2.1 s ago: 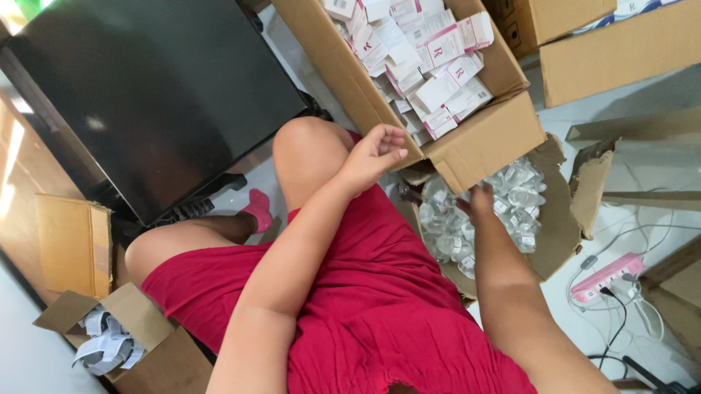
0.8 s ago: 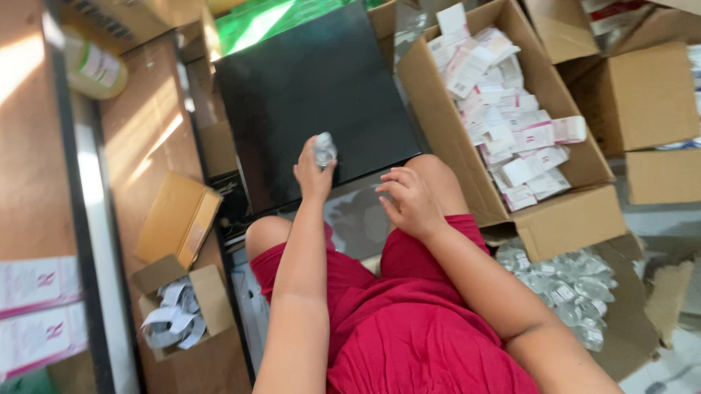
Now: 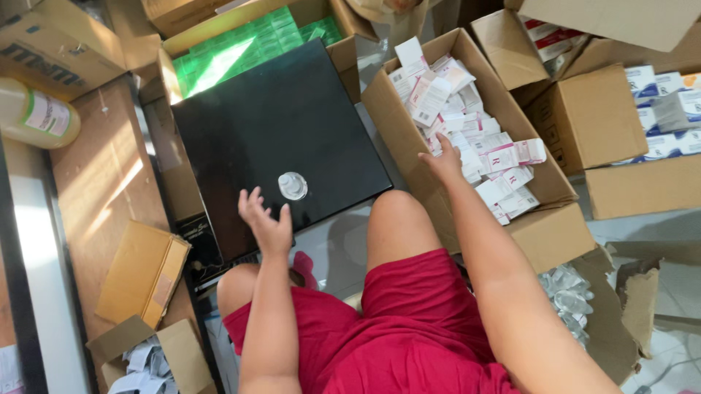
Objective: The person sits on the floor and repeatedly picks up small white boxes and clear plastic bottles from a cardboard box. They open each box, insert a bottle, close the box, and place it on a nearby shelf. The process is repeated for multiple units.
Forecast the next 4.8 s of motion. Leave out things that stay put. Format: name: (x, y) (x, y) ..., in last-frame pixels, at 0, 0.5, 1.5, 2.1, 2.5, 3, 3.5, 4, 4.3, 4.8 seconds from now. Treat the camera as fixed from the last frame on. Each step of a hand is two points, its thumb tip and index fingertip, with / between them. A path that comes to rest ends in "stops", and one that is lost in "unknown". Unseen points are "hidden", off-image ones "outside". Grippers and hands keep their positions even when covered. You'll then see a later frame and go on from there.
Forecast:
white and pink medicine box: hidden (466, 77) (268, 218) (300, 246) (307, 241) (306, 248) (301, 238) (298, 238) (306, 243) (307, 246)
left hand: (286, 208)/(257, 188) (290, 206)/(250, 187) (275, 243)/(247, 233) (289, 244)/(267, 237) (302, 249)/(284, 222) (311, 262)/(299, 238) (302, 251)/(289, 237) (302, 247)/(289, 232) (306, 249)/(294, 231) (297, 241)/(265, 213)
right hand: (421, 155)/(436, 134) (421, 126)/(438, 101) (301, 208)/(300, 202) (295, 238)/(287, 214) (309, 225)/(314, 208) (322, 245)/(325, 217) (309, 212)/(321, 215) (306, 213)/(310, 211) (324, 193)/(317, 173) (305, 218)/(299, 217)

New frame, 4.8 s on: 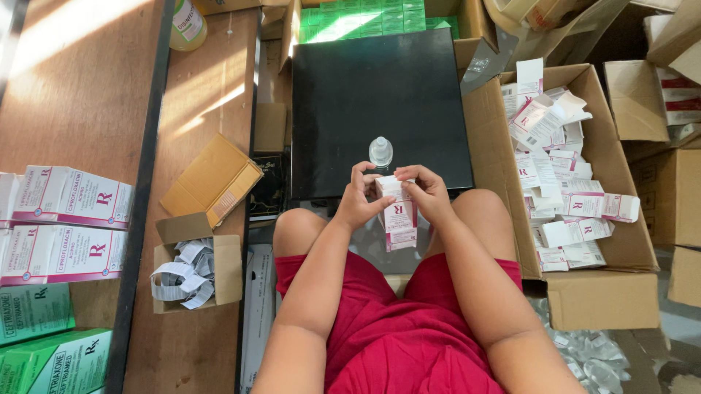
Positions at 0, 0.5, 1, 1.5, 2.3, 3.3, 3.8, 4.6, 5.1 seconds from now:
clear plastic bottle: (380, 152) (380, 152) (380, 152) (392, 158) (374, 167) (385, 167) (381, 168) (401, 151) (402, 143)
white and pink medicine box: (398, 210) (391, 204) (339, 160) (350, 157) (360, 164) (368, 164) (369, 166) (366, 161) (376, 166)
left hand: (393, 201)/(372, 166) (380, 183)/(377, 170) (320, 161)/(341, 158) (325, 162)/(346, 163) (337, 161)/(352, 163) (342, 158)/(366, 160) (350, 162)/(371, 161) (340, 160)/(362, 161) (351, 158)/(367, 166)
right hand: (405, 184)/(401, 181) (390, 199)/(391, 174) (385, 171)/(386, 144) (400, 158)/(406, 150) (372, 173)/(370, 165) (382, 167)/(390, 156) (379, 170)/(387, 165) (397, 154)/(411, 130) (391, 159)/(390, 153)

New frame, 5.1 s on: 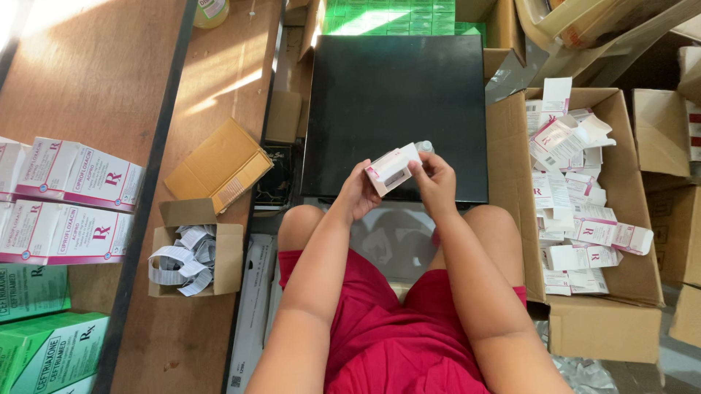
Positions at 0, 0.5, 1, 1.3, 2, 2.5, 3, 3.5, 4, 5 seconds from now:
clear plastic bottle: (424, 149) (422, 161) (408, 171) (418, 159) (389, 163) (421, 162) (423, 166) (423, 166) (423, 166) (426, 161)
white and pink medicine box: (393, 170) (376, 161) (379, 158) (389, 160) (387, 162) (371, 158) (374, 158) (396, 188) (383, 170) (375, 164)
left hand: (367, 158)/(383, 168) (350, 159)/(377, 163) (353, 158)/(371, 160) (361, 159)/(370, 160) (364, 157)/(386, 156) (345, 154)/(364, 151) (344, 155)/(363, 159) (382, 168)/(377, 165) (363, 159)/(375, 159) (348, 155)/(362, 153)
right hand: (410, 164)/(410, 158) (410, 169)/(431, 145) (402, 179)/(410, 157) (402, 171)/(423, 147) (381, 183)/(389, 163) (441, 162)/(444, 155) (401, 189)/(393, 173) (375, 210)/(371, 185) (382, 201)/(383, 182) (401, 171)/(450, 149)

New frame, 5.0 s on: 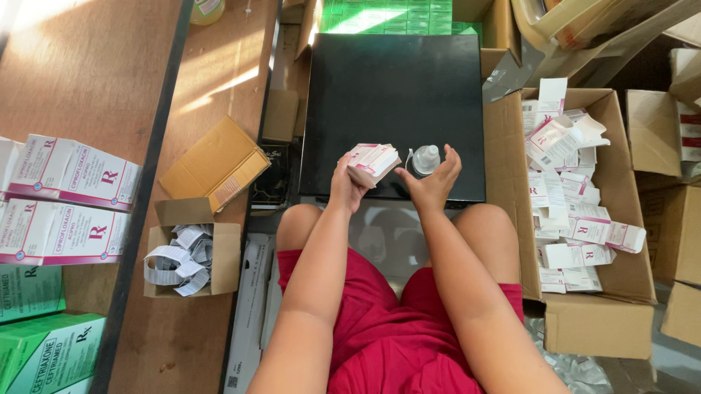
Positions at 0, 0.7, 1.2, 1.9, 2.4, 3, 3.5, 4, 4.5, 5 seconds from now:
clear plastic bottle: (424, 161) (425, 168) (412, 170) (404, 168) (393, 187) (388, 205) (389, 210) (385, 213) (393, 200) (391, 184)
left hand: (346, 155)/(360, 153) (341, 154)/(355, 154) (374, 160)/(376, 162) (365, 156)/(370, 156) (363, 156)/(381, 153) (360, 161)/(368, 151) (368, 163)/(366, 152) (365, 164)/(360, 153) (372, 162)/(371, 162) (373, 162)/(387, 169)
right hand: (399, 171)/(448, 149) (410, 173)/(426, 155) (391, 173)/(420, 156) (398, 188)/(406, 153) (386, 192)/(391, 167) (379, 210)/(380, 198) (380, 211)/(377, 201) (381, 209)/(375, 202) (391, 201)/(388, 178) (394, 196)/(396, 168)

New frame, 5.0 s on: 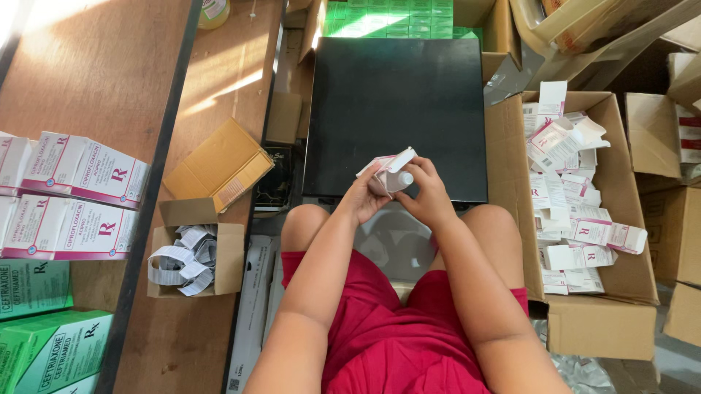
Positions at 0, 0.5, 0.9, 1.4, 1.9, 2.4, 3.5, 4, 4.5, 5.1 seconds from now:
clear plastic bottle: (394, 181) (384, 177) (388, 175) (398, 191) (390, 184) hidden (413, 179) (404, 186) (405, 175) (411, 166)
white and pink medicine box: (384, 171) (385, 171) (384, 168) (381, 169) (386, 174) (399, 188) (395, 175) (393, 171) (392, 170) (403, 178)
left hand: (375, 161)/(388, 167) (365, 159)/(384, 166) (364, 157)/(382, 159) (367, 158)/(384, 158) (370, 163)/(391, 171) (387, 171)/(401, 185) (378, 172)/(396, 165) (378, 165)/(394, 165) (383, 167)/(391, 166) (384, 167)/(402, 173)
right hand: (397, 193)/(399, 166) (389, 191)/(392, 165) (393, 184)/(397, 171) (388, 190)/(401, 186) (387, 187)/(392, 169) (396, 183)/(408, 173) (403, 173)/(416, 170) (404, 196)/(404, 170) (408, 192)/(413, 181) (395, 183)/(401, 169)

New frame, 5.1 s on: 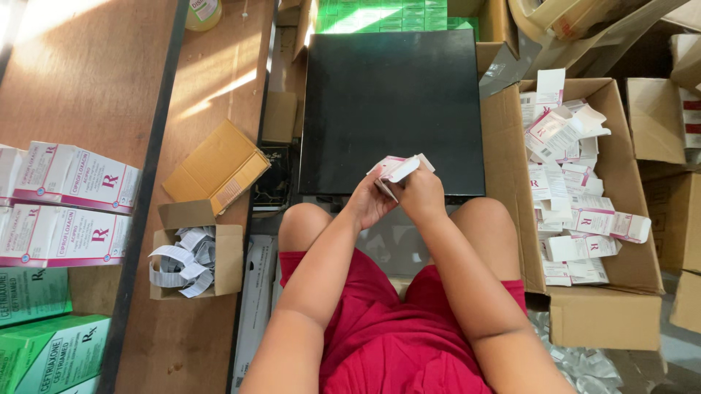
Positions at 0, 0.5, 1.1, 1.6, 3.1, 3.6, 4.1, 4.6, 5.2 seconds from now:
white and pink medicine box: (398, 175) (412, 150) (406, 148) (401, 152) (397, 155) (400, 149) (392, 164) (83, 88) hidden
left hand: (378, 165)/(397, 170) (399, 190)/(387, 157) (405, 189)/(399, 150) (399, 180)/(378, 139) (393, 176)/(378, 141) (397, 176)/(395, 148) (390, 181)/(386, 165) (88, 99)/(39, 45) (346, 128)/(311, 75)
right hand: (388, 180)/(394, 167) (413, 158)/(412, 148) (411, 157)/(412, 154) (405, 161)/(399, 146) (400, 163)/(396, 155) (403, 162)/(399, 156) (414, 174)/(415, 164) (403, 191)/(404, 178) (515, 223)/(517, 210)

